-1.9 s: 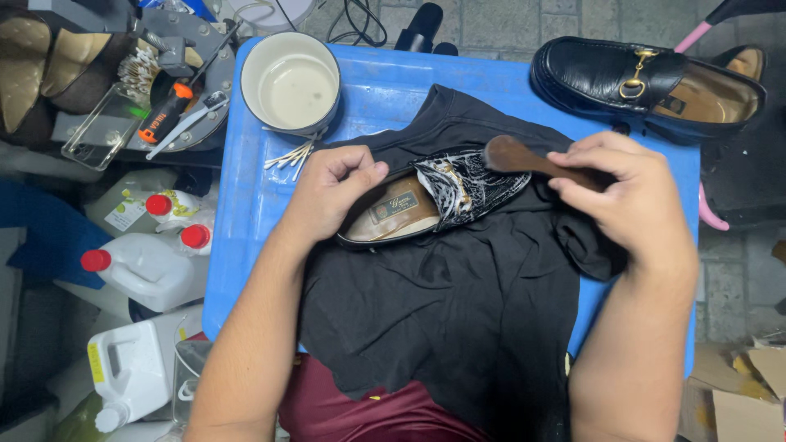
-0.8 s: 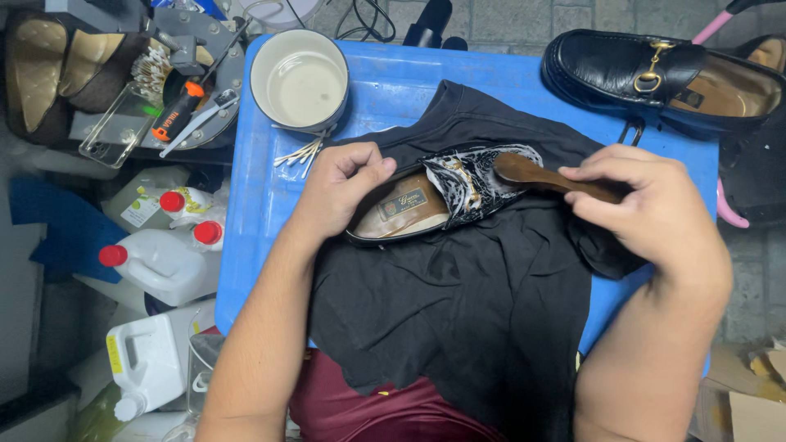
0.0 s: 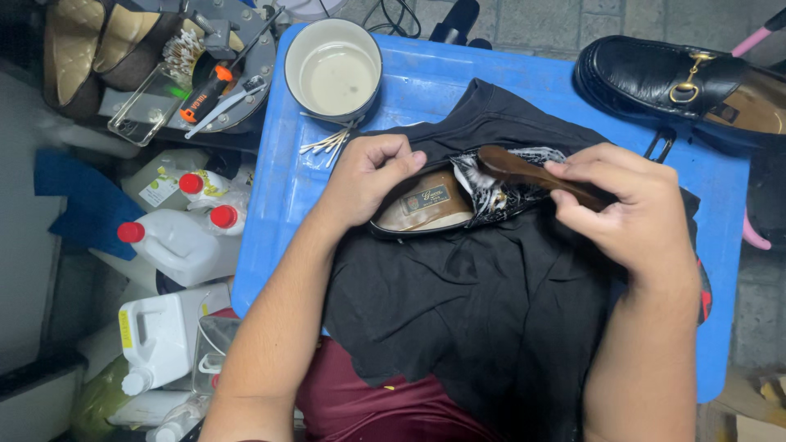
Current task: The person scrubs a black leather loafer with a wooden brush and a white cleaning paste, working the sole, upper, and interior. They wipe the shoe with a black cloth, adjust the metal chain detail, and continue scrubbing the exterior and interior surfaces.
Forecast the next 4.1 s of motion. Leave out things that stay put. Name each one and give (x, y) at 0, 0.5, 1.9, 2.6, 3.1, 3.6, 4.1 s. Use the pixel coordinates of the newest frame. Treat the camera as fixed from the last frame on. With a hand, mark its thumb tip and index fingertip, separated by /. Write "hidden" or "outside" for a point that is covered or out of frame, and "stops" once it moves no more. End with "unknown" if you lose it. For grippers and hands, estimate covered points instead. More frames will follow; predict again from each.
wooden shoe brush: (534, 173) (559, 181) (615, 144) (512, 300) stops
black cloth: (481, 276) (481, 276) (481, 276) (481, 276) (491, 260) (484, 253) (462, 270)
left hand: (421, 157)/(393, 180) (423, 158)/(394, 178) (422, 162)/(397, 180) (415, 180)/(435, 151) (393, 193)/(450, 144) (401, 202)/(437, 153) (405, 185)/(441, 142)
right hand: (552, 194)/(553, 164) (572, 205)/(574, 171) (627, 170)/(636, 147) (562, 293)/(577, 269) (644, 253)/(655, 263) (643, 253)/(661, 271) (523, 235)/(534, 217)

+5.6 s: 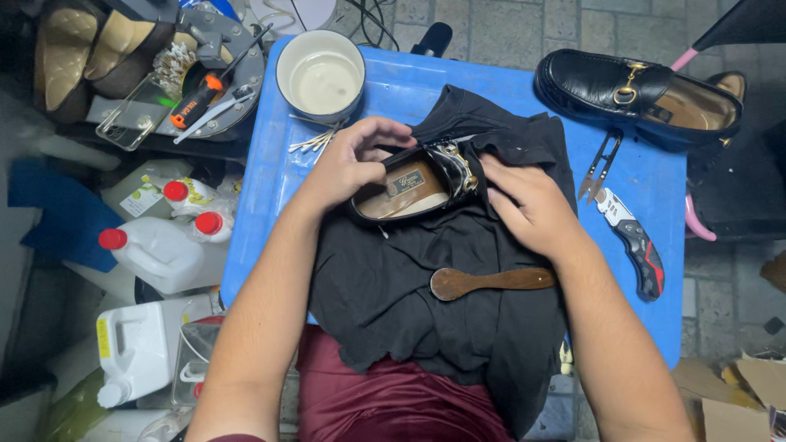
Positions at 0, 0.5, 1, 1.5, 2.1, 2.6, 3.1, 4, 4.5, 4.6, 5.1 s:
black leather loafer with gold horsebit: (436, 178) (439, 172) (447, 179) (449, 181) (453, 176) (455, 176) (444, 185) (414, 181) (418, 180) (417, 181) (441, 175)
black cloth: (448, 246) (450, 245) (449, 245) (449, 244) (458, 248) (462, 245) (452, 242) (422, 242) (424, 239) (421, 239) (436, 239)
left hand: (379, 175)/(404, 134) (395, 165)/(437, 132) (400, 165)/(454, 133) (395, 167)/(450, 140) (398, 166)/(442, 134) (399, 172)/(448, 142) (399, 176)/(439, 141) (401, 166)/(432, 117) stops
right hand: (496, 195)/(483, 163) (513, 175)/(498, 150) (487, 174)/(483, 157) (479, 165)/(484, 154) (506, 195)/(509, 182) (513, 166)/(522, 158) (471, 158)/(471, 149) (448, 226)/(430, 209) (435, 214)/(433, 154) (433, 216)/(428, 159) (500, 186)/(511, 182)

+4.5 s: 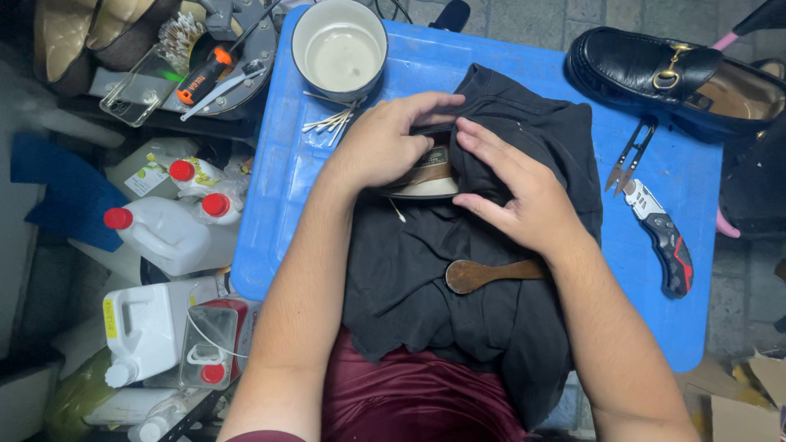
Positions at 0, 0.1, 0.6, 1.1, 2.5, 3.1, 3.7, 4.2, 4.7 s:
black leather loafer with gold horsebit: (440, 166) (439, 166) (466, 161) (460, 156) (446, 171) (451, 155) (470, 165) (466, 162) (461, 161)
left hand: (424, 146)/(460, 97) (423, 146)/(460, 96) (422, 144)/(461, 96) (476, 175)/(467, 117) (454, 167)/(461, 111) (474, 190)/(459, 106) (477, 147)/(439, 133) (470, 149)/(444, 147) (471, 150)/(446, 149)
right hand: (460, 204)/(463, 138) (457, 206)/(458, 145) (531, 176)/(544, 173) (497, 185)/(495, 134) (443, 211)/(485, 151) (505, 207)/(485, 157) (507, 162)/(488, 138) (498, 165)/(483, 145) (504, 180)/(483, 162)

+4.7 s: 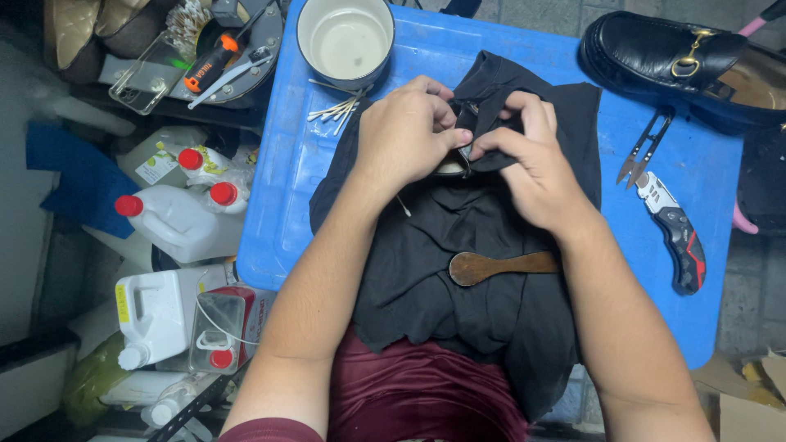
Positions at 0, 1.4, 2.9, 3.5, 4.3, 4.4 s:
black leather loafer with gold horsebit: (462, 150) (476, 148) stops
left hand: (472, 138)/(446, 137) (452, 146)/(466, 134) (485, 147)/(467, 137) (451, 140)/(452, 144) (470, 172)/(445, 164) (472, 176)/(450, 167)
right hand: (506, 168)/(484, 150) (506, 151)/(490, 127) (505, 143)/(520, 133) (508, 172)/(514, 149) (503, 167)/(512, 146) (509, 171)/(515, 151)

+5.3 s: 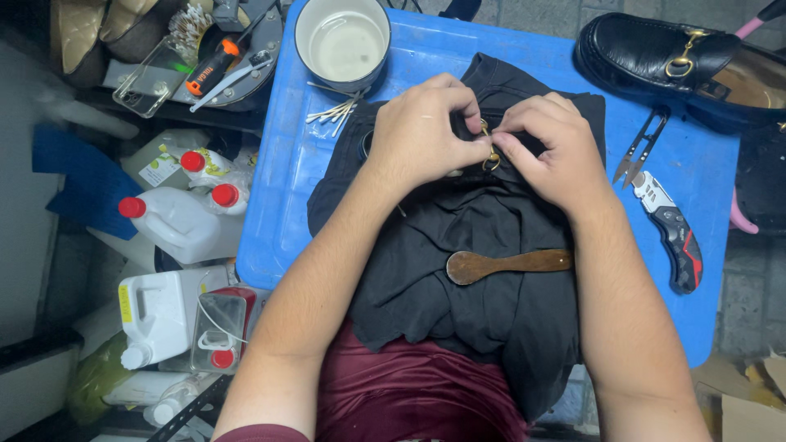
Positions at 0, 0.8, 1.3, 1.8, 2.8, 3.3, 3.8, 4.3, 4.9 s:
black leather loafer with gold horsebit: (476, 153) (473, 148) (471, 144) (472, 151) (475, 165) stops
left hand: (483, 146)/(463, 132) (465, 113)/(448, 113) (466, 110)/(448, 111) (465, 108)/(455, 105) (462, 160)/(461, 118) (449, 152)/(453, 127) (492, 194)/(466, 130) (492, 191)/(466, 136) (481, 187)/(467, 161)
right hand: (496, 140)/(504, 133) (503, 123)/(506, 116) (508, 116)/(516, 115) (510, 157)/(506, 137) (493, 179)/(492, 136) (489, 160)/(481, 143) (507, 166)/(498, 145) (501, 160)/(502, 145) (502, 167)/(509, 157)

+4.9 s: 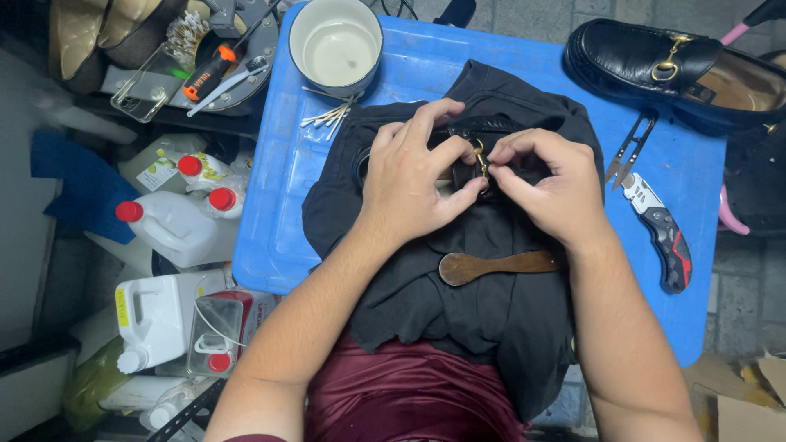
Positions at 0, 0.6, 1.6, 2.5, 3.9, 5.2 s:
black leather loafer with gold horsebit: (468, 167) (468, 162) (470, 169) (469, 166) (468, 164) (448, 162)
left hand: (475, 189)/(461, 163) (472, 177)/(468, 167) (467, 166)/(457, 160) (463, 159)/(448, 159) (463, 138)/(438, 141) (444, 186)/(425, 173)
right hand: (496, 170)/(503, 159) (492, 164)/(499, 153) (518, 165)/(519, 151) (494, 163)/(508, 159) (491, 135)/(505, 142) (510, 175)/(506, 151)

